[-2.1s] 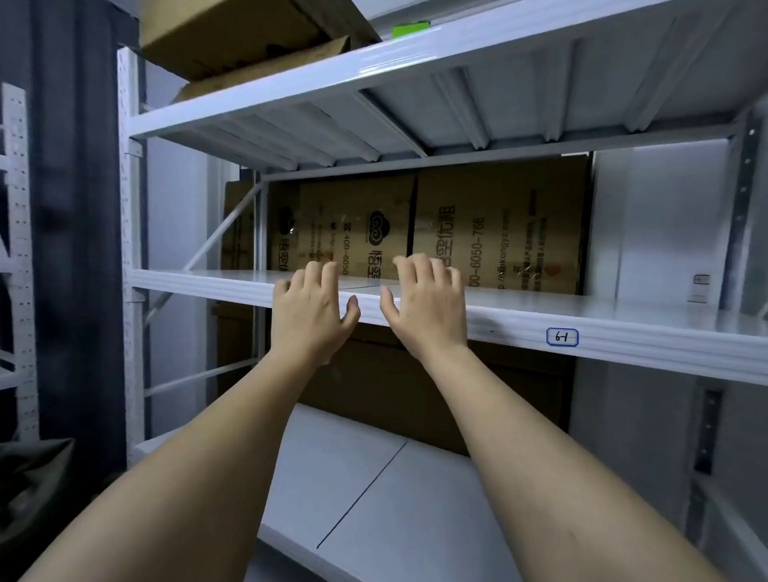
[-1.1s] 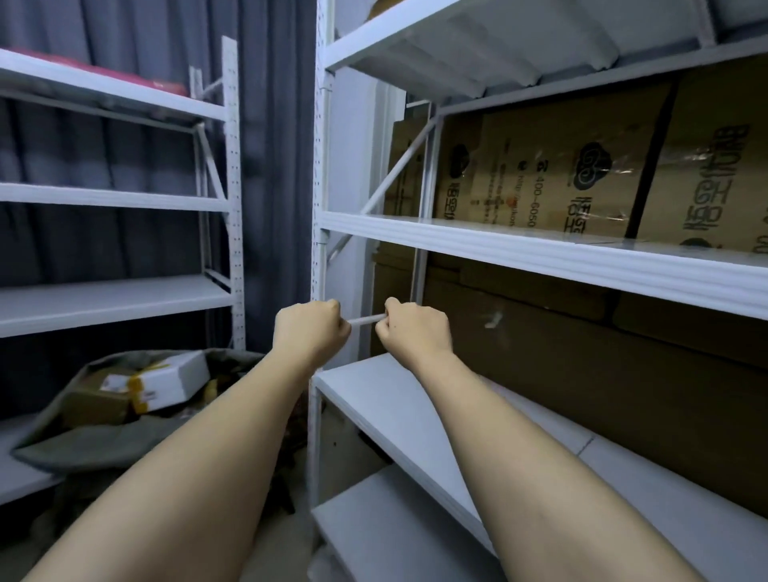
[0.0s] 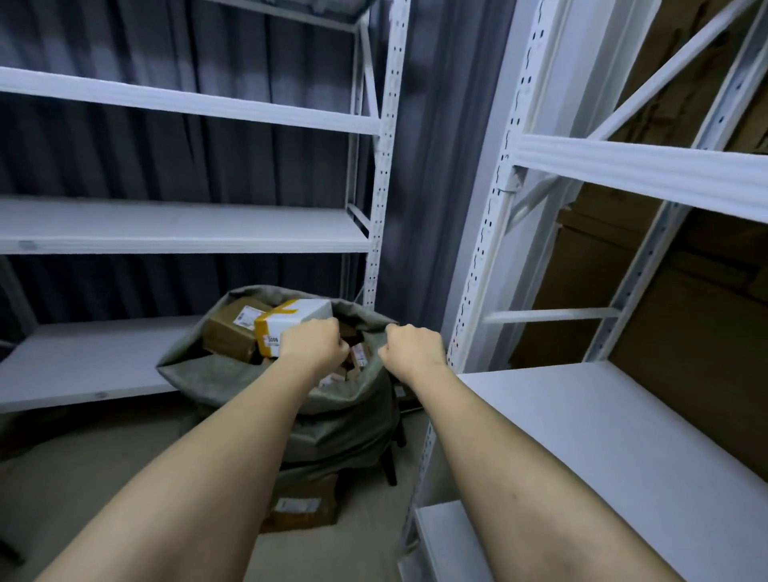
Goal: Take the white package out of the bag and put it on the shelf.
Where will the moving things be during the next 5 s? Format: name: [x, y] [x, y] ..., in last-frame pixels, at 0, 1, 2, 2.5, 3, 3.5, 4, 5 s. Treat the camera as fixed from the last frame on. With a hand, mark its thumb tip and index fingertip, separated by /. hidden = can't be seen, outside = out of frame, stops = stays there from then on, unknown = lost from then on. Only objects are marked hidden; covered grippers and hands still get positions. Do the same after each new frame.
white package with yellow tape: [292, 324] [292, 324] [293, 318] [301, 292] [295, 286] [314, 276] [362, 297] hidden
left hand: [340, 332]/[331, 335] [258, 295]/[257, 291] [273, 307]/[267, 315] [273, 279]/[280, 296] [274, 277]/[280, 286] [297, 263]/[299, 267] [341, 278]/[350, 281] outside
right hand: [390, 338]/[393, 336] [305, 304]/[309, 310] [295, 311]/[310, 328] [320, 295]/[308, 309] [313, 281]/[306, 282] [322, 269]/[331, 271] [367, 289]/[379, 293] unknown

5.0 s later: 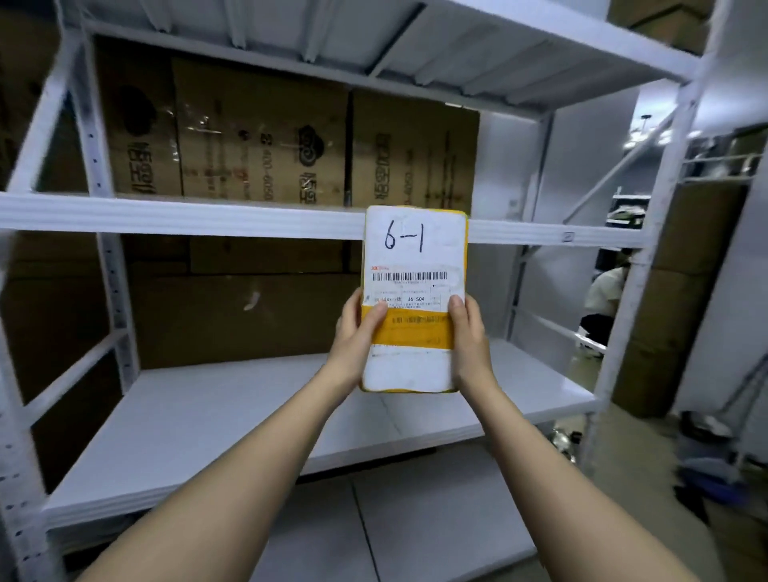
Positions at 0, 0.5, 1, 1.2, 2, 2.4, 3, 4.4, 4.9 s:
white package with yellow tape: [414, 300] [549, 157] [530, 132] [534, 135] [608, 161] [620, 170] [622, 183] [602, 185] [602, 185]
left hand: [389, 300]/[373, 289] [524, 163]/[491, 145] [512, 141]/[482, 124] [523, 143]/[492, 128] [607, 173]/[570, 161] [626, 186]/[593, 172] [629, 199]/[595, 184] [601, 181]/[579, 166] [537, 170]/[534, 158]
right hand: [450, 296]/[442, 290] [595, 169]/[576, 169] [566, 136]/[555, 143] [571, 138]/[559, 143] [636, 169]/[624, 173] [651, 179]/[635, 180] [642, 195]/[631, 193] [640, 182]/[650, 168] [559, 167]/[554, 157]

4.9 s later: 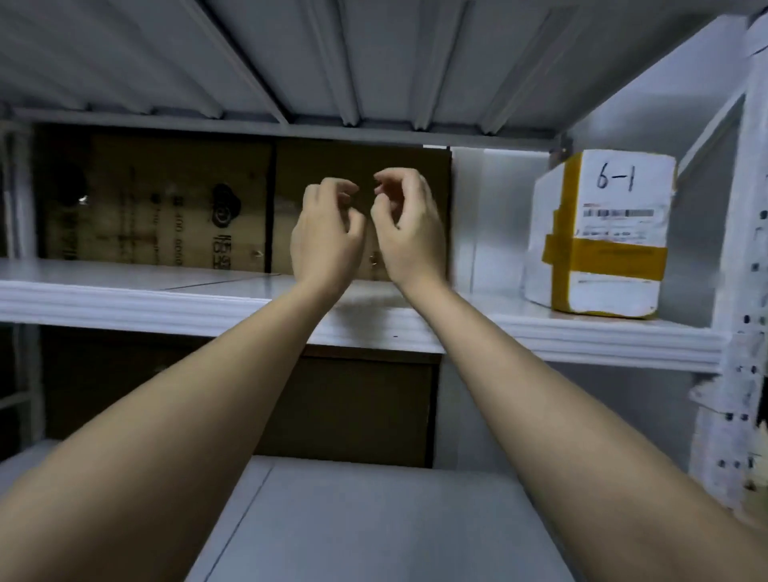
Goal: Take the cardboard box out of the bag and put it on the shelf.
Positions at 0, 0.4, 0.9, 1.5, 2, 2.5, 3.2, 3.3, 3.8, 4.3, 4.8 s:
left hand: [353, 205]/[352, 185] outside outside outside unknown
right hand: [383, 195]/[380, 179] outside outside outside outside unknown

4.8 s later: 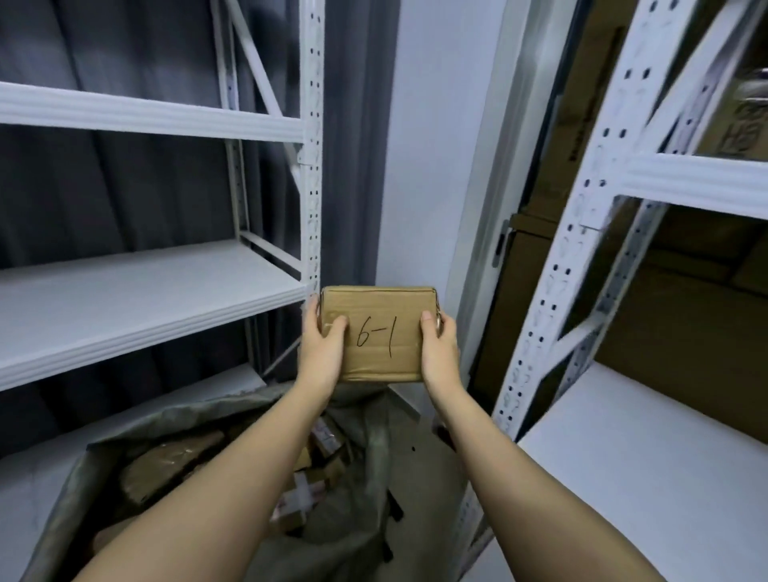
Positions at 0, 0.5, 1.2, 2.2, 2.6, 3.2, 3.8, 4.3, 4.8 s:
medium brown cardboard box: [378, 334] [513, 338] outside hidden hidden hidden hidden hidden hidden
left hand: [340, 312]/[322, 292] [473, 317]/[457, 293] unknown
right hand: [428, 310]/[430, 308] [605, 330]/[590, 326] unknown

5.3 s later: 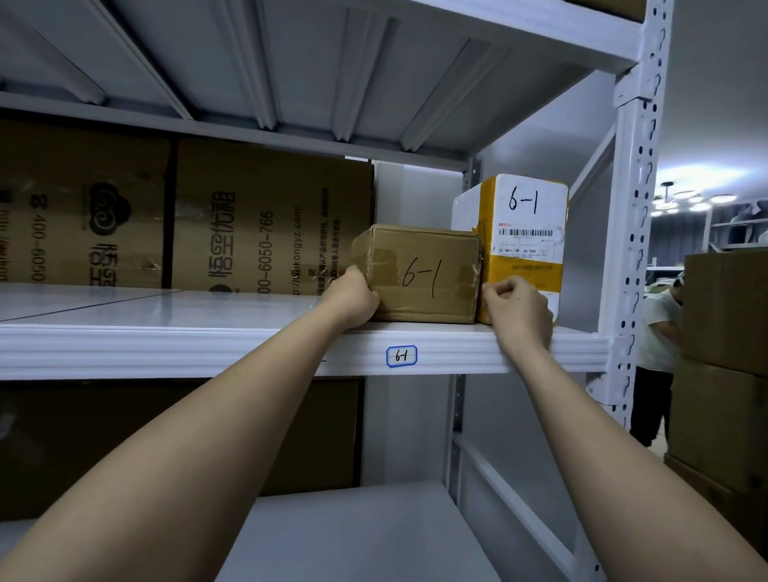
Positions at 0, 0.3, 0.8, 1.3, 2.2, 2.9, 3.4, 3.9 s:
medium brown cardboard box: [419, 274] [397, 275] stops
left hand: [372, 290]/[360, 276] [312, 234]/[312, 225] outside unknown
right hand: [488, 280]/[490, 293] [428, 236]/[425, 249] [30, 217]/[32, 242] outside unknown

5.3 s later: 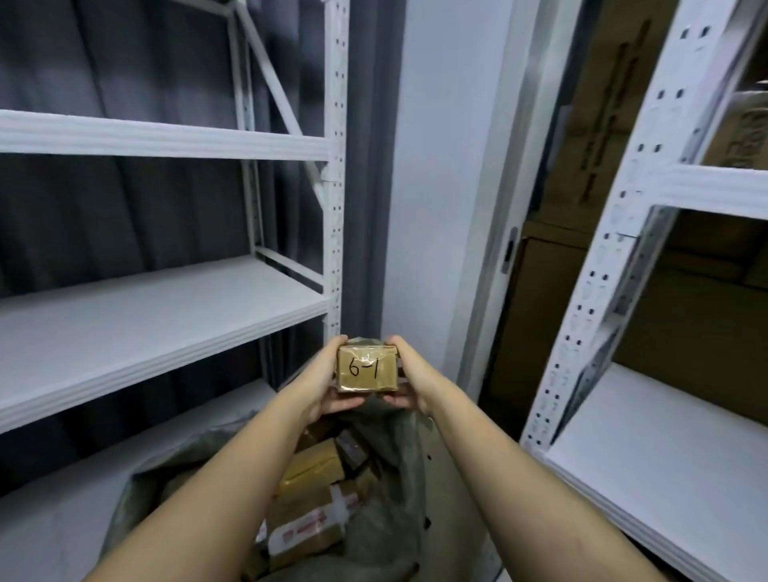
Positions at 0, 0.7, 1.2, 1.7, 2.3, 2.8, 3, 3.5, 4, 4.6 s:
small narrow taped cardboard box: [367, 366] [756, 385] hidden hidden hidden hidden hidden hidden hidden hidden
left hand: [348, 336]/[366, 357] [746, 323]/[727, 339] unknown
right hand: [382, 340]/[370, 358] outside unknown

